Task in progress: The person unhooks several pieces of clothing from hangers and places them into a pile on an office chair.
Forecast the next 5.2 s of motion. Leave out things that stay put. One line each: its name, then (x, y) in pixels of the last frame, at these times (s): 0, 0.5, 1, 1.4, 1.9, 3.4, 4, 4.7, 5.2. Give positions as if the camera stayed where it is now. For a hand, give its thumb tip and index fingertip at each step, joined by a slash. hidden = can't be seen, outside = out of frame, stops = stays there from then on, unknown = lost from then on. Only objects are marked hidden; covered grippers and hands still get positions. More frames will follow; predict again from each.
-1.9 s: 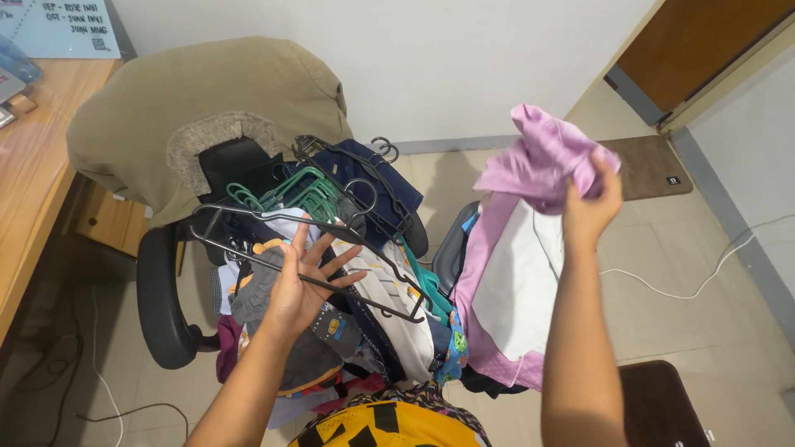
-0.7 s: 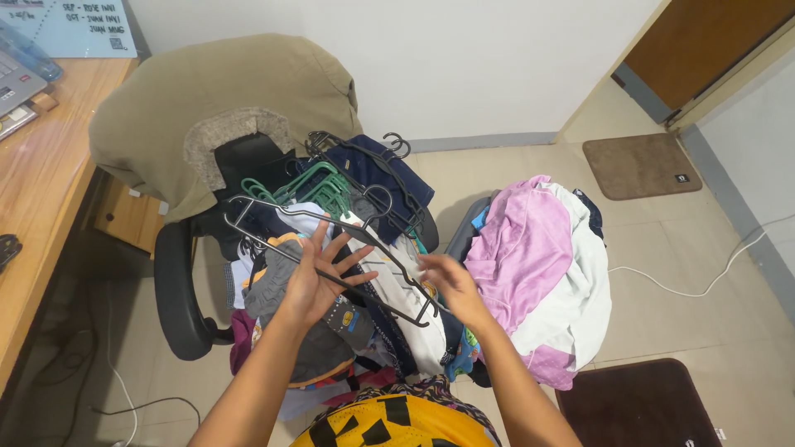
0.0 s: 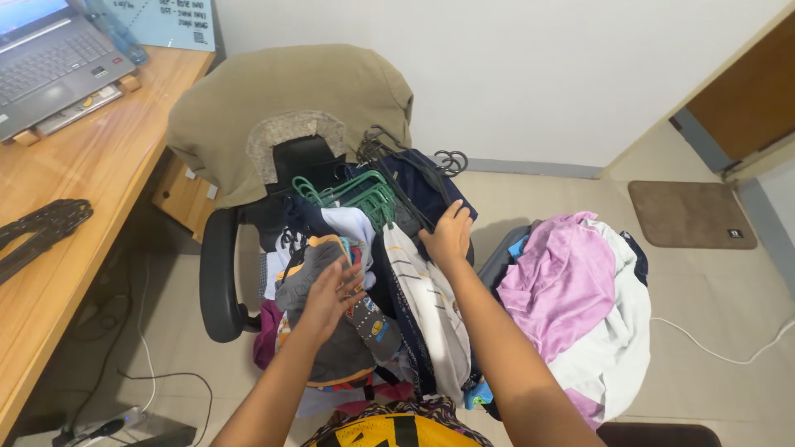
gray printed shorts: (333, 317) (333, 317) (333, 317) (323, 326) (311, 332) (372, 319) (428, 370) (564, 413) (593, 359)
black plastic hanger: hidden hidden hidden hidden (277, 281) (308, 232) (311, 227) (405, 194) (408, 201)
left hand: (336, 265)/(345, 258) (310, 300)/(316, 291) (267, 324)/(274, 313) (258, 323)/(265, 311) (245, 301)/(224, 282) (287, 265)/(302, 267) (305, 230)/(326, 210) (398, 184)/(409, 179) (390, 191)/(393, 205)
right hand: (421, 234)/(461, 201) (391, 226)/(406, 199) (337, 268)/(328, 245) (315, 281)/(323, 277) (352, 302)/(360, 301) (436, 312)/(432, 313) (483, 382)/(483, 383) (623, 408)/(607, 405) (670, 316)/(649, 308)

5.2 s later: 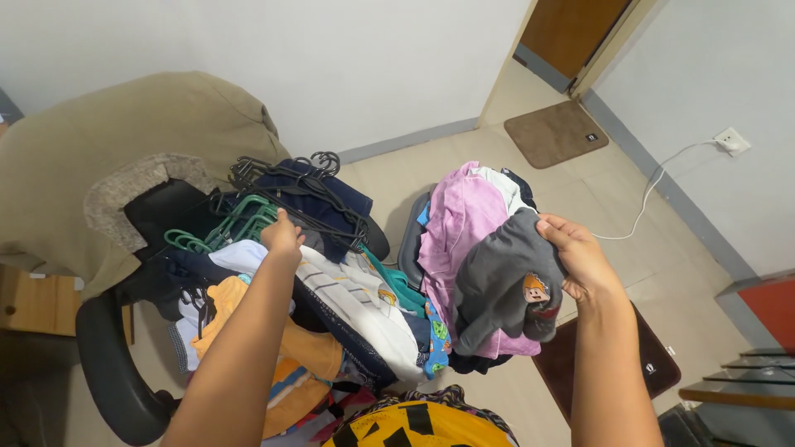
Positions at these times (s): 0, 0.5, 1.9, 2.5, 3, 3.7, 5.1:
gray printed shorts: (509, 283) (518, 260) (509, 236) stops
bunch of black hangers: (301, 196) (301, 196) (296, 186) (291, 148) (195, 243) outside outside
left hand: (282, 208)/(292, 220) (280, 259)/(281, 256) (278, 302)/(281, 294) (269, 304)/(278, 295) (247, 263)/(240, 261) (23, 434)/(44, 423) outside
right hand: (540, 223)/(524, 223) (558, 177)/(548, 177) (321, 207)/(336, 183) (341, 182)/(346, 190) (287, 268)/(290, 268) (119, 418)/(132, 404) outside

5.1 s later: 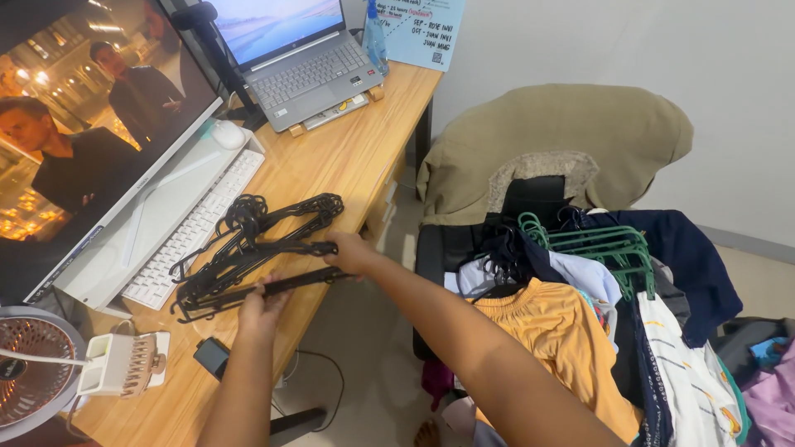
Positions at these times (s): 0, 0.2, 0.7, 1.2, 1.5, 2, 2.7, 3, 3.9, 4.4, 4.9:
bunch of black hangers: (261, 276) (240, 235) (229, 201) (227, 193) (252, 205) (678, 355) stops
orange striped shorts: (559, 354) (559, 354) (559, 354) (559, 354) (559, 354) (519, 361) (521, 386) (527, 389) (668, 429) (673, 367) (661, 360)
stack of shorts on hangers: hidden hidden hidden hidden hidden (516, 342) (511, 353) (516, 354) (636, 374) (658, 340) (647, 339)
black plastic hanger: hidden hidden hidden hidden hidden hidden hidden hidden (630, 355) (674, 264) (674, 265)
turquoise cartoon-print shorts: hidden hidden hidden hidden hidden hidden hidden hidden (629, 369) (711, 366) outside
left hand: (257, 285)/(268, 278) (243, 269)/(245, 262) (240, 250)/(247, 254) (227, 249)/(239, 259) (268, 258)/(255, 269) (392, 303)/(381, 295) (439, 339)/(438, 329) (458, 352)/(458, 343) (515, 361)/(486, 320) (589, 324)/(563, 293) (591, 346)/(578, 325)
right hand: (325, 260)/(325, 245) (314, 240)/(320, 228) (298, 216)/(309, 208) (317, 220)/(325, 207) (387, 251)/(392, 234) (534, 299)/(541, 275) (526, 343)/(533, 326) (532, 357)/(543, 337) (785, 426)/(771, 388) (762, 321)/(759, 289) (706, 295)/(727, 268)

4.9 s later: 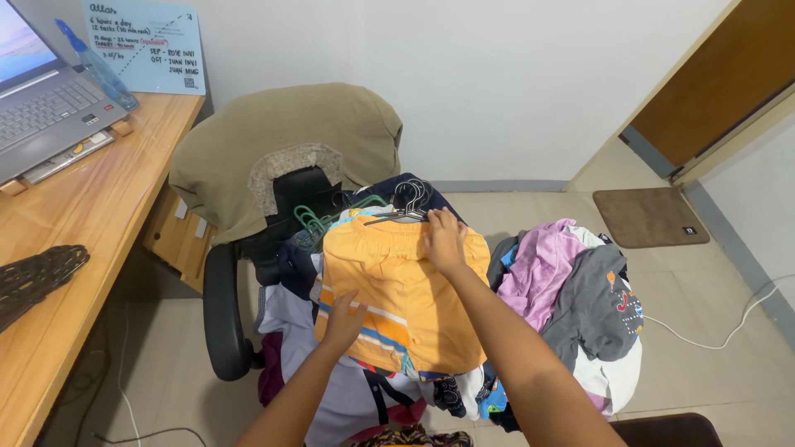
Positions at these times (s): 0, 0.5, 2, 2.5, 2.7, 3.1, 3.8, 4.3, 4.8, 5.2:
orange striped shorts: (400, 296) (401, 303) (426, 335) (435, 328) (436, 324) (561, 377) (565, 305) (574, 313) stops
black plastic hanger: (400, 219) (392, 238) (432, 188) (397, 249) (405, 241) (412, 243) (412, 263) (401, 268) (346, 270) (238, 293)
left hand: (365, 305)/(357, 291) (364, 285)/(353, 265) (422, 301)/(427, 242) (410, 244)/(454, 252) (418, 234)/(465, 241) (425, 237)/(458, 227) (420, 264)/(430, 257) (410, 264)/(426, 256) (325, 283)/(337, 268) (243, 308)/(242, 305)
right hand: (426, 235)/(430, 210) (408, 244)/(410, 235) (477, 237)/(470, 246) (454, 304)/(453, 271) (457, 332)/(459, 330) (597, 338)/(573, 320) (620, 267)/(640, 256) (466, 278)/(456, 284) (402, 293)/(399, 302) (332, 309)/(326, 302)

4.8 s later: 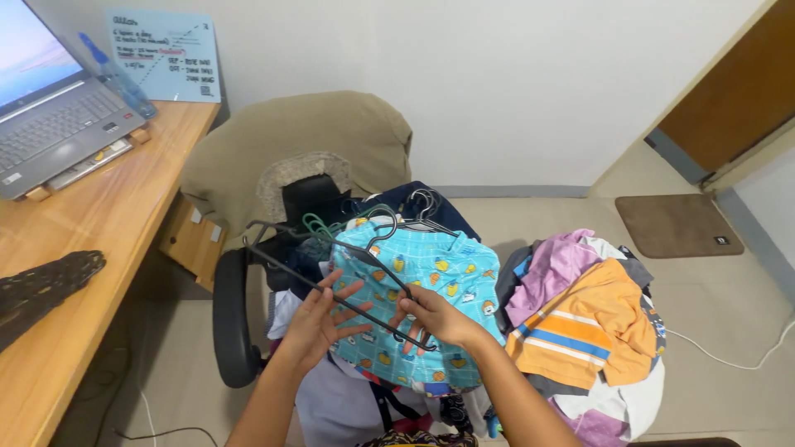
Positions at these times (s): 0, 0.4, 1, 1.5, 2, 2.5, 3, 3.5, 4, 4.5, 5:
black plastic hanger: (344, 276) (237, 296) outside outside outside outside hidden hidden hidden hidden hidden
turquoise cartoon-print shorts: (419, 302) (419, 302) (419, 302) (419, 302) (419, 302) (419, 302) (419, 302) (426, 306) (407, 327) (400, 323) (440, 338)
black plastic hanger: (420, 226) (420, 226) (420, 226) (420, 226) (420, 226) (420, 226) (420, 226) (420, 226) (422, 272) (435, 273) (553, 275)
left hand: (325, 288)/(339, 272) (245, 310)/(245, 307) outside outside outside (71, 297)/(65, 309) (313, 252)/(311, 244) (390, 247)/(384, 230) (372, 290)/(371, 276) (321, 267)/(323, 259) (442, 297)/(445, 291)
right hand: (403, 299)/(400, 309) (331, 314)/(327, 307) (254, 331)/(251, 324) (254, 330)/(253, 326) (260, 330)/(260, 327) (281, 328)/(281, 325) (369, 315)/(367, 313) (424, 314)/(419, 311) (448, 263)/(448, 251) (490, 267)/(475, 274) (602, 286)/(590, 278)

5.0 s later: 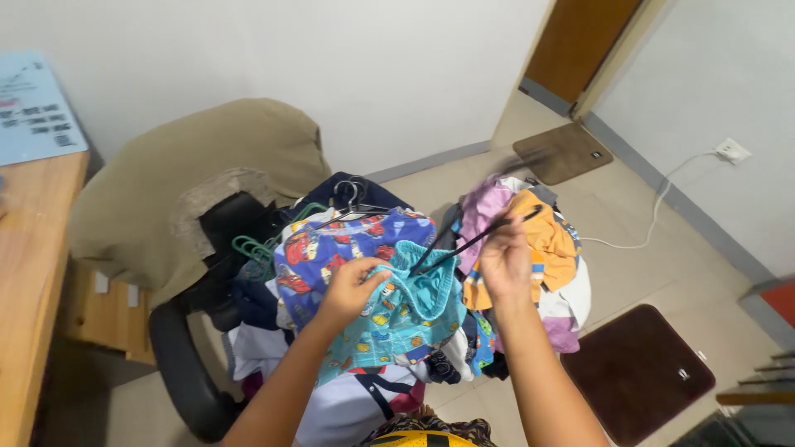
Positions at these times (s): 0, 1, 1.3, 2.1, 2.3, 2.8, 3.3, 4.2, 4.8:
turquoise cartoon-print shorts: (400, 310) (576, 193) (530, 235) stops
black plastic hanger: (478, 223) (752, 265) (664, 256) (425, 289) (351, 292) (111, 365) outside outside outside
left hand: (390, 273)/(391, 268) (570, 189)/(570, 178) (492, 319)/(473, 309) (398, 297)/(407, 261) (340, 315)/(327, 276) (123, 410)/(58, 369) outside outside (238, 328)/(206, 300)
right hand: (516, 217)/(505, 214) (769, 304)/(771, 296) (728, 294)/(714, 286) (436, 239)/(428, 253) (387, 249)/(378, 256) (289, 286)/(283, 290) (250, 312)/(244, 319) (280, 299)/(275, 307) (365, 268)/(362, 273)

